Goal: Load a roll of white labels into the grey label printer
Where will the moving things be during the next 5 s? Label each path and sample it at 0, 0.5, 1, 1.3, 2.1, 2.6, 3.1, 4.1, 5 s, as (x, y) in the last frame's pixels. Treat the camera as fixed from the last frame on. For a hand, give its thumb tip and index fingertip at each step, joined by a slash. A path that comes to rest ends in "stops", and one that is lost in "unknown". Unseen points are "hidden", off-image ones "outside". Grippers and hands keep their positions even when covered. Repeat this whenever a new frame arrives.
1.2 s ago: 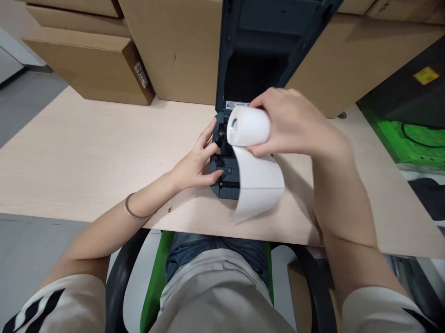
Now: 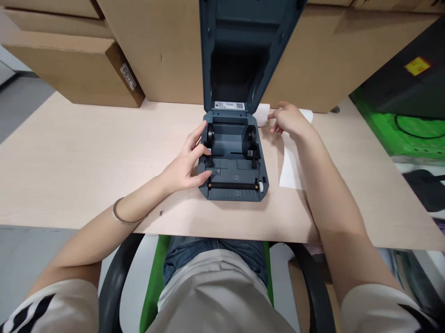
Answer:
small narrow white label roll: (262, 115) (260, 116) (293, 67) (225, 129) (228, 147) (222, 147) (209, 153) (225, 147) (226, 146)
left hand: (211, 177)/(214, 156) (211, 176)/(213, 157) (213, 177)/(212, 159) (212, 175)/(217, 150) (215, 176)/(214, 159) (215, 177)/(222, 158) (214, 178)/(221, 157) (214, 178)/(218, 157) (222, 215)/(225, 201)
right hand: (270, 115)/(274, 103) (259, 122)/(257, 123) (290, 90)/(296, 75) (245, 123)/(247, 114) (235, 139)/(234, 142) (231, 133)/(226, 106) (241, 177)/(239, 118) (235, 197)/(233, 197) (231, 238)/(233, 230)

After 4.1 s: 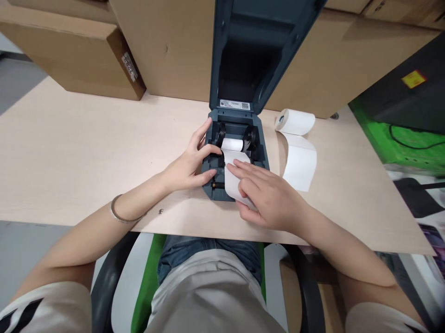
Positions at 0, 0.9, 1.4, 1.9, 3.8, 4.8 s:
grey label printer's hinged lid: (257, 48) (257, 48) (268, 44) (278, 41) (243, 148) (246, 145)
left hand: (218, 177)/(221, 156) (225, 215)/(228, 202) (226, 214)/(227, 213) (218, 211)/(221, 211) (223, 207)/(234, 185) (230, 210)/(241, 187)
right hand: (239, 198)/(236, 198) (234, 239)/(235, 231) unknown

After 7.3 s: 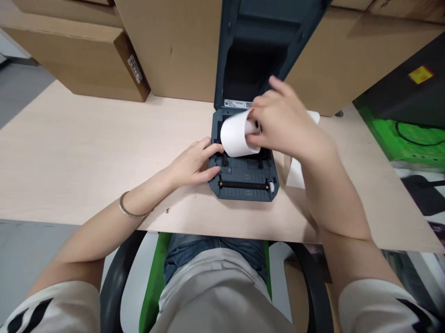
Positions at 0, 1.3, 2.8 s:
wide white label roll: (314, 117) (294, 120) (239, 139)

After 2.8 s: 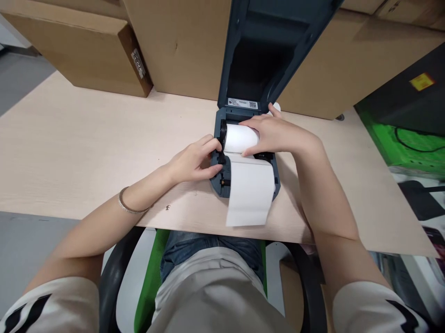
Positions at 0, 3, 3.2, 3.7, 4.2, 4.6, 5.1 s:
grey label printer's hinged lid: (271, 48) (250, 143) (249, 144) (248, 148) stops
wide white label roll: (241, 139) (245, 216) stops
right hand: (241, 155)/(236, 132) (269, 183)/(258, 150) (267, 185)/(261, 150) (286, 216)/(276, 160) (274, 205)/(276, 177) (273, 205)/(273, 179) (268, 200)/(276, 163)

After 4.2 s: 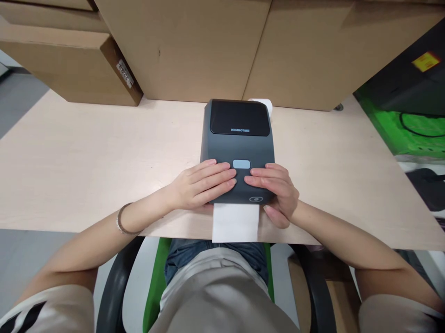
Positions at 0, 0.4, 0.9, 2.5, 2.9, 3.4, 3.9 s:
grey label printer's hinged lid: (240, 150) (239, 150) (239, 150) (240, 140) (255, 39) hidden hidden
left hand: (224, 202)/(237, 186) (224, 202)/(239, 190) (221, 208)/(236, 189) (221, 221)/(229, 240) (223, 218)/(233, 234) (226, 189)/(237, 195) (211, 219)/(235, 199)
right hand: (266, 208)/(261, 182) (265, 209)/(257, 185) (258, 204)/(260, 168) (256, 183)/(241, 150) outside unknown

